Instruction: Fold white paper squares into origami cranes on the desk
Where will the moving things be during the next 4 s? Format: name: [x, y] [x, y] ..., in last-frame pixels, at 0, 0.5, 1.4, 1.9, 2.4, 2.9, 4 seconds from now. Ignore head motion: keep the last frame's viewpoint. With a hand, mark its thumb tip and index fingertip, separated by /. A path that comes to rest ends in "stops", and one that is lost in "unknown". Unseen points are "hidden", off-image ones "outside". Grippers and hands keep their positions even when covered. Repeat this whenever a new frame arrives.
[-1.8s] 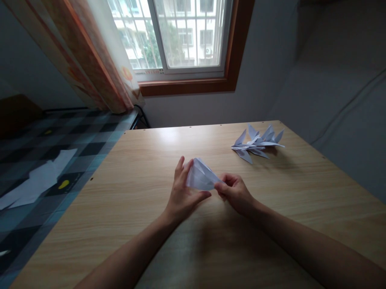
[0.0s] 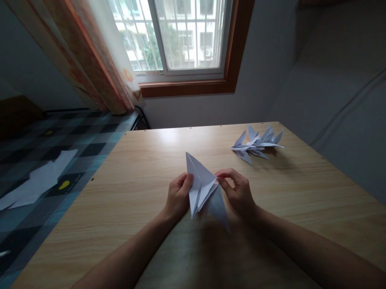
white paper crane / creased square sheet: [203, 187] [198, 186] [208, 177] [215, 187] [217, 184] [199, 168] [213, 182]
left hand: [195, 175]/[195, 187] [189, 171]/[188, 184] [189, 174]/[180, 167] [204, 197]/[206, 199] [202, 191]/[198, 192] [187, 173]/[182, 171] [199, 183]/[198, 166]
right hand: [218, 179]/[216, 179] [212, 193]/[211, 181] [224, 168]/[219, 170] [230, 163]/[228, 165] [245, 176]/[215, 177] [237, 182]/[223, 178] [226, 174]/[235, 147]

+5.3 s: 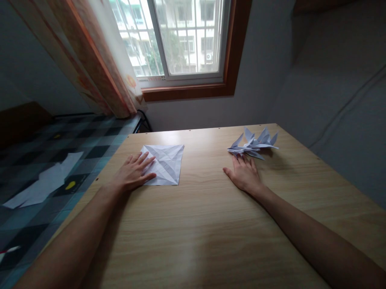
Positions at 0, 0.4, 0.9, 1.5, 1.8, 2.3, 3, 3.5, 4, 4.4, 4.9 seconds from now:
white paper crane / creased square sheet: [238, 149] [208, 170] [213, 176] [214, 172] [212, 171] [208, 168] [207, 179] [208, 179] [208, 177] [197, 171] [206, 180]
left hand: [158, 173]/[155, 158] [211, 179]/[200, 160] [208, 181]/[209, 174] [217, 188]/[212, 182] [212, 182]/[208, 183] [209, 182]/[206, 175] [211, 183]/[200, 172] [211, 184]/[212, 179] [209, 179]/[209, 184] [198, 170]/[196, 176] [206, 175]/[204, 176]
right hand: [225, 168]/[233, 156] [218, 182]/[213, 185] [222, 176]/[220, 175] [213, 185]/[215, 179] [214, 184]/[217, 178] [215, 179]/[216, 171] [213, 180]/[220, 171] [214, 182]/[214, 179] [213, 185]/[217, 176] [205, 193]/[208, 194] [214, 179]/[215, 185]

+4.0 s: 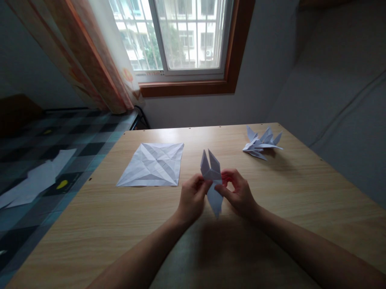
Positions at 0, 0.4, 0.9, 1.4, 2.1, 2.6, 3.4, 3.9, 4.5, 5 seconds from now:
white paper crane / creased square sheet: [212, 180] [201, 173] [210, 183] [217, 187] [218, 184] [217, 184] [221, 180] [215, 189] [217, 199] [220, 197]
left hand: [212, 181]/[211, 185] [201, 171]/[198, 177] [209, 176]/[206, 177] [218, 185]/[217, 183] [218, 190]/[215, 171] [217, 190]/[214, 168] [218, 191]/[220, 177] [217, 187]/[206, 175] [215, 186]/[214, 183] [215, 183]/[209, 171]
right hand: [216, 187]/[220, 177] [208, 195]/[210, 196] [217, 181]/[218, 187] [215, 184]/[218, 181] [216, 185]/[214, 179] [218, 182]/[213, 176] [216, 186]/[216, 182] [215, 186]/[220, 170] [213, 188]/[216, 185] [217, 180]/[221, 181]

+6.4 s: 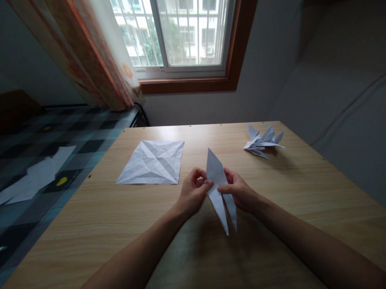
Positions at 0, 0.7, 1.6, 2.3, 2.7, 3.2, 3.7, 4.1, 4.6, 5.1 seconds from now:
white paper crane / creased square sheet: [218, 188] [217, 185] [213, 180] [216, 180] [216, 178] [217, 177] [213, 178] [214, 177] [206, 172] [218, 175]
left hand: [215, 182]/[204, 180] [215, 182]/[204, 180] [210, 178]/[200, 177] [213, 179]/[206, 171] [208, 177]/[202, 166] [205, 177]/[207, 174] [213, 182]/[208, 163] [213, 179]/[213, 183] [202, 172]/[188, 156] [223, 196]/[216, 166]
right hand: [218, 192]/[215, 175] [220, 189]/[221, 174] [215, 185]/[217, 170] [221, 174]/[222, 171] [223, 172]/[224, 168] [224, 174]/[224, 175] [218, 181]/[217, 171] [220, 178]/[223, 166] [216, 184]/[214, 166] [224, 184]/[230, 185]

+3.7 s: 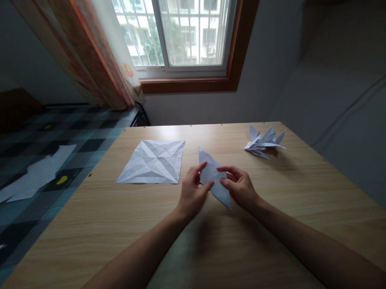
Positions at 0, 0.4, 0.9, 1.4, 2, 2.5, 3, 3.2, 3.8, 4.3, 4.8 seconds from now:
white paper crane / creased square sheet: [213, 177] [214, 177] [206, 172] [218, 175] [211, 177] [205, 174] [201, 180] [206, 184] [203, 177] [199, 171] [205, 177]
left hand: [214, 182]/[208, 163] [213, 179]/[214, 183] [203, 171]/[189, 156] [224, 196]/[217, 166] [205, 173]/[211, 173] [203, 173]/[199, 162] unknown
right hand: [219, 181]/[218, 171] [220, 177]/[224, 166] [217, 184]/[215, 166] [225, 184]/[231, 185] [228, 206]/[231, 200] [222, 204]/[225, 204] [220, 182]/[223, 174] [217, 190]/[215, 185] [230, 176]/[227, 163] [229, 180]/[222, 179] [227, 170]/[227, 173]

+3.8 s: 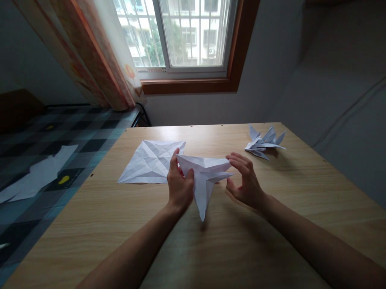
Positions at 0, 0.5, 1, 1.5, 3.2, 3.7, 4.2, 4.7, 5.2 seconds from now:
white paper crane / creased square sheet: [203, 177] [199, 171] [205, 177] [213, 187] hidden [148, 158] stops
white paper crane: [256, 149] [256, 149] [256, 149] [256, 149] [256, 149] [256, 149] [257, 147] [220, 164] [216, 169]
left hand: [192, 170]/[177, 151] [179, 167]/[163, 147] [187, 170]/[188, 169] [212, 196]/[211, 173] unknown
right hand: [230, 177]/[227, 163] [229, 180]/[222, 180] [227, 171]/[227, 174] [218, 186]/[214, 168] [244, 159]/[241, 159] [255, 156]/[255, 154] [253, 156]/[256, 147] [228, 172]/[225, 169] [222, 176]/[225, 166]

